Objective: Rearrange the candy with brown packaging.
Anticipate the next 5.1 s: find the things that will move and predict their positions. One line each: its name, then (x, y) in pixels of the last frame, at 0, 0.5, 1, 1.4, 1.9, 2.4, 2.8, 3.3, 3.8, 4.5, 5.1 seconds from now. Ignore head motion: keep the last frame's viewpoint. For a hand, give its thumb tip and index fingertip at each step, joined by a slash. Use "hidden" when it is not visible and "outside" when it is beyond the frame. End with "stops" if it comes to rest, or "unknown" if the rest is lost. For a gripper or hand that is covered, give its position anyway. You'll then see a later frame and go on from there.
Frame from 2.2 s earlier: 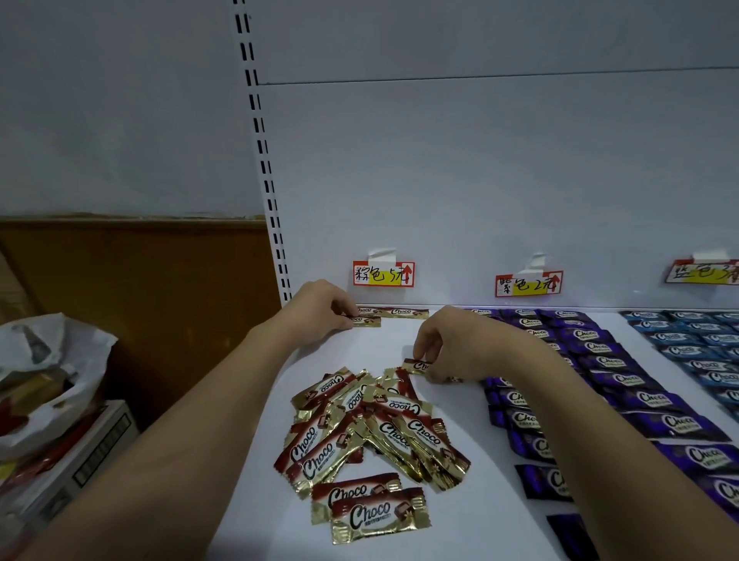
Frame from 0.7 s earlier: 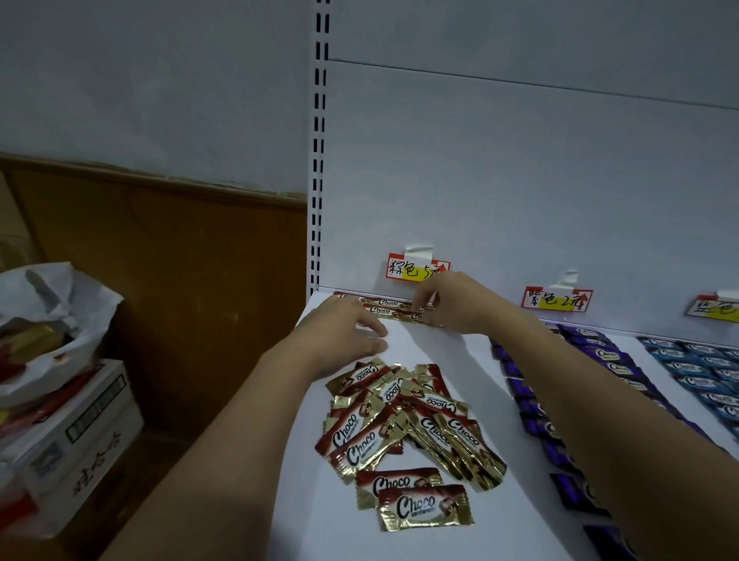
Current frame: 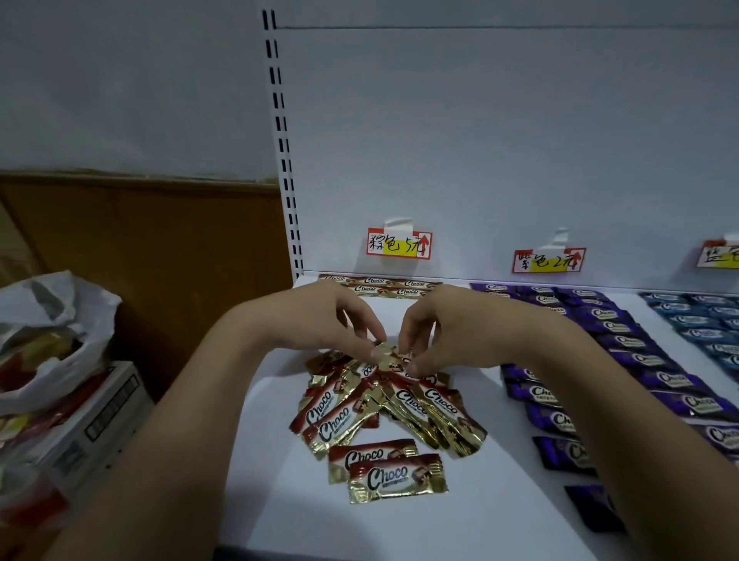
brown and gold Choco candy: (365, 372) (370, 321) (340, 306) (335, 315) (339, 312) (327, 298) (319, 299) (322, 297) hidden hidden hidden
brown and gold Choco candy: (400, 362) (405, 359) (409, 341) (420, 324) (420, 330) (369, 300) (358, 299) (363, 300) stops
brown and gold Choco candy: hidden hidden hidden hidden hidden hidden hidden hidden (381, 350) (385, 307) (406, 345)
brown and gold Choco candy: hidden hidden hidden hidden (336, 352) (336, 352) (336, 352) (336, 352) (336, 352) (333, 348) (362, 322)
left hand: (389, 349)/(392, 340) (372, 297)/(370, 298) (328, 297)/(336, 293) (324, 303)/(331, 299) (335, 313)/(348, 308) (322, 295)/(334, 292) (319, 295)/(336, 294) (333, 288)/(341, 286) (358, 303)/(371, 312) (350, 351)/(363, 337) (352, 320)/(351, 307)
right hand: (400, 369)/(397, 356) (413, 366)/(405, 349) (412, 348)/(411, 346) (429, 319)/(431, 313) (431, 337)/(418, 327) (388, 304)/(375, 297) (380, 301)/(362, 296) (390, 295)/(378, 291) (370, 345)/(360, 343) (387, 311)/(383, 304) (412, 342)/(413, 339)

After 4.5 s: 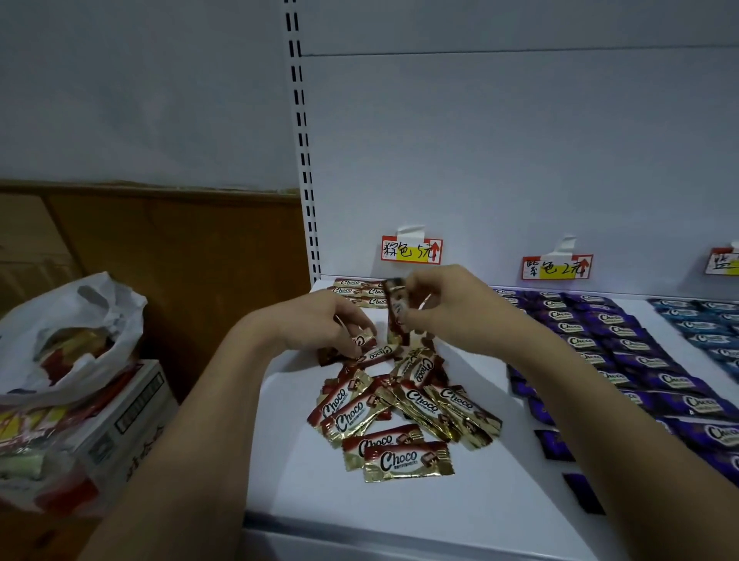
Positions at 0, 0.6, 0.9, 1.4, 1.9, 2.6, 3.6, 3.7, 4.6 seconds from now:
brown and gold Choco candy: (397, 308) (416, 344) (421, 329) (438, 308) (429, 305) (423, 307) stops
brown and gold Choco candy: (349, 346) (375, 322) (368, 326) (360, 320) (357, 322) (346, 315) hidden hidden hidden
brown and gold Choco candy: hidden hidden (427, 371) (427, 371) (427, 371) (427, 371) (427, 371) (427, 371) (461, 335)
left hand: (364, 349)/(377, 336) (367, 320)/(366, 308) (362, 322)/(368, 311) (357, 314)/(363, 306) (352, 313)/(362, 307) (341, 311)/(351, 306) (405, 351)/(412, 343) (404, 354)/(410, 345) (405, 342)/(405, 329)
right hand: (399, 311)/(396, 304) (422, 340)/(424, 338) (433, 326)/(425, 324) (439, 301)/(438, 300) (430, 297)/(427, 297) (406, 333)/(396, 331) (441, 311)/(423, 313) (441, 318)/(425, 318) (470, 313)/(464, 315)

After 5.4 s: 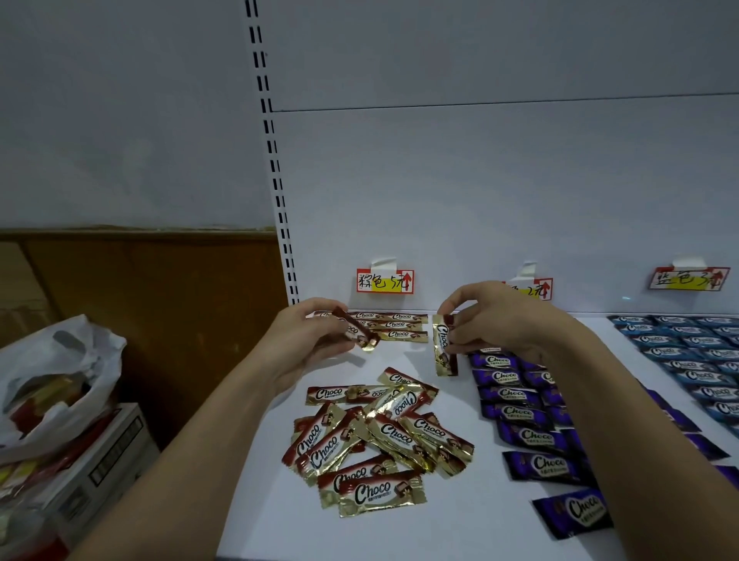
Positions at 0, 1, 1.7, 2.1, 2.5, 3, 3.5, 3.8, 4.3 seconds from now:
brown and gold Choco candy: (354, 330) (341, 328) (359, 343) (358, 343) stops
brown and gold Choco candy: (443, 345) (441, 348) (417, 343) (399, 343) stops
left hand: (346, 330)/(349, 314) (334, 321)/(339, 315) (359, 338)/(366, 329) (362, 343)/(370, 337) (366, 337)/(373, 329) (511, 428)/(516, 420) (591, 520)/(603, 505) (405, 345)/(415, 342) (373, 375)/(380, 378)
right hand: (452, 341)/(441, 323) (441, 347)/(434, 344) (413, 335)/(410, 334) (394, 337)/(391, 337) (405, 326)/(398, 326) (459, 346)/(450, 350) (506, 362)/(496, 365) (451, 373)/(442, 375) (421, 379)/(419, 379)

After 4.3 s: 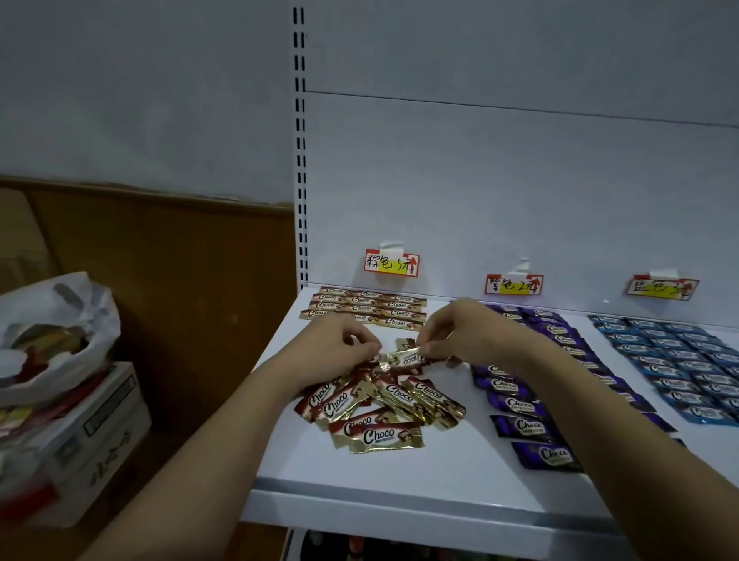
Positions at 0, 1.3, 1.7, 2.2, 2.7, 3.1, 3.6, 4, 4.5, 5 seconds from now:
brown and gold Choco candy: (367, 363) (353, 331) (346, 331) (322, 343) (323, 325) (317, 323) (319, 323) hidden hidden hidden
brown and gold Choco candy: (405, 360) (391, 348) (418, 344) (374, 340) (370, 328) (339, 323) (351, 325) stops
brown and gold Choco candy: (407, 352) (407, 352) (407, 352) (407, 352) (407, 352) (407, 352) (407, 352) (408, 354) (412, 354) (399, 327)
left hand: (379, 343)/(385, 347) (347, 329)/(346, 320) (338, 333)/(340, 325) (312, 325)/(319, 318) (322, 322)/(330, 307) (319, 320)/(330, 310) (335, 320)/(343, 315) (354, 353)/(360, 344) (347, 349)/(354, 340) (333, 337)/(342, 328)
right hand: (423, 350)/(421, 350) (392, 337)/(380, 341) (420, 320)/(398, 323) (373, 323)/(366, 326) (377, 330)/(369, 324) (361, 321)/(348, 319) (384, 315)/(375, 315) (398, 353)/(421, 353) (416, 355)/(413, 346) (398, 328)/(394, 320)

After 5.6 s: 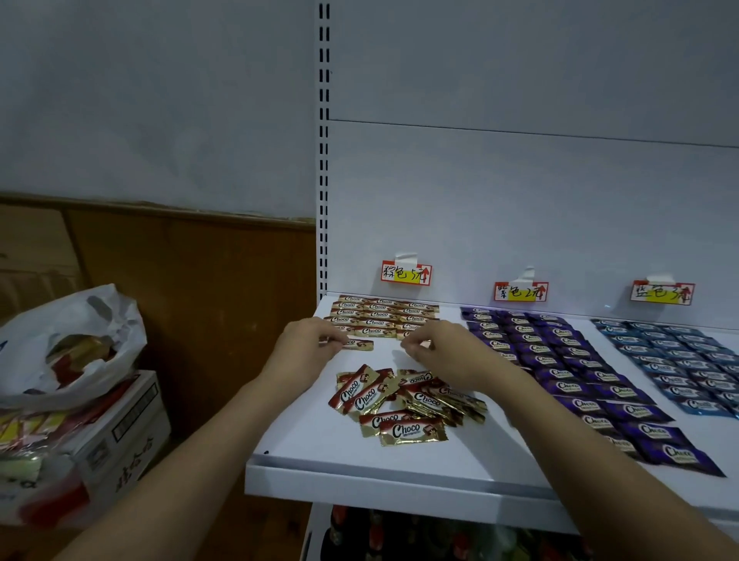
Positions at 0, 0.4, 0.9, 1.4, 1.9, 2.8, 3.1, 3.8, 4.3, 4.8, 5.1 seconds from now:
brown and gold Choco candy: (352, 345) (351, 344) (339, 342) (330, 344) (330, 344) (330, 344) (330, 344) (330, 344) (330, 344) (330, 344) hidden
brown and gold Choco candy: (352, 389) (352, 389) (352, 389) (348, 387) (340, 359) (372, 340) (373, 340) (376, 342) (372, 341) (372, 341) hidden
brown and gold Choco candy: hidden hidden hidden (384, 382) (384, 349) (428, 350) (428, 350) (412, 342) stops
brown and gold Choco candy: hidden hidden hidden hidden hidden hidden hidden hidden hidden (375, 391) (368, 340)
brown and gold Choco candy: hidden hidden hidden hidden hidden (420, 379) (420, 379) (420, 379) (420, 379) (414, 379) (424, 365)
left hand: (340, 339)/(348, 332) (353, 352)/(357, 343) (341, 345)/(344, 335) (362, 382)/(367, 371) (340, 361)/(352, 346) (373, 333)/(380, 325) (372, 334)/(379, 326) (369, 337)/(380, 333) (370, 328)/(379, 321) (393, 393)/(391, 380) (370, 345)/(369, 339)
right hand: (408, 341)/(399, 343) (394, 355)/(386, 365) (400, 354)/(395, 372) (368, 390)/(353, 378) (394, 352)/(397, 346) (430, 349)/(425, 341) (429, 348)/(424, 342) (421, 327)/(411, 334) (421, 321)/(414, 323) (413, 373)/(405, 369) (426, 359)/(424, 364)

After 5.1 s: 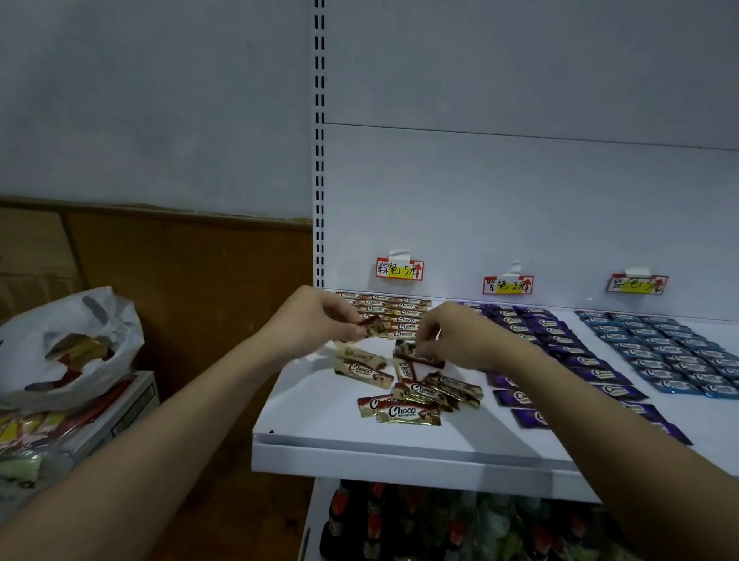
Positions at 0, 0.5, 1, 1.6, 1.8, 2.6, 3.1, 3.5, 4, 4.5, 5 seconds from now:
brown and gold Choco candy: (365, 327) (371, 356) (336, 334) (332, 338) (332, 337) hidden hidden hidden hidden hidden hidden
brown and gold Choco candy: (418, 353) (423, 343) (423, 340) (374, 339) (372, 340) hidden hidden hidden (370, 340) stops
brown and gold Choco candy: hidden hidden hidden (455, 386) (455, 386) (455, 386) (453, 387) (453, 385) (442, 351) (418, 341) (414, 342)
brown and gold Choco candy: hidden hidden (387, 371) (387, 371) (387, 371) (387, 371) (389, 348) (374, 337) (354, 324) (354, 356) (356, 358)
left hand: (367, 332)/(365, 326) (378, 360)/(376, 355) (336, 329)/(347, 320) (328, 328)/(335, 324) (330, 326)/(336, 320) (375, 350)/(386, 341) (387, 336)/(392, 343) (367, 339)/(379, 330) (357, 329)/(358, 313) (347, 349)/(354, 341) (347, 348)/(358, 346)
right hand: (420, 346)/(418, 351) (424, 336)/(419, 335) (431, 338)/(421, 332) (375, 335)/(371, 332) (371, 335)/(367, 333) (393, 333)/(385, 333) (452, 389)/(442, 381) (454, 396)/(454, 381) (444, 349)/(436, 347) (412, 336)/(407, 334) (410, 334)/(404, 333)

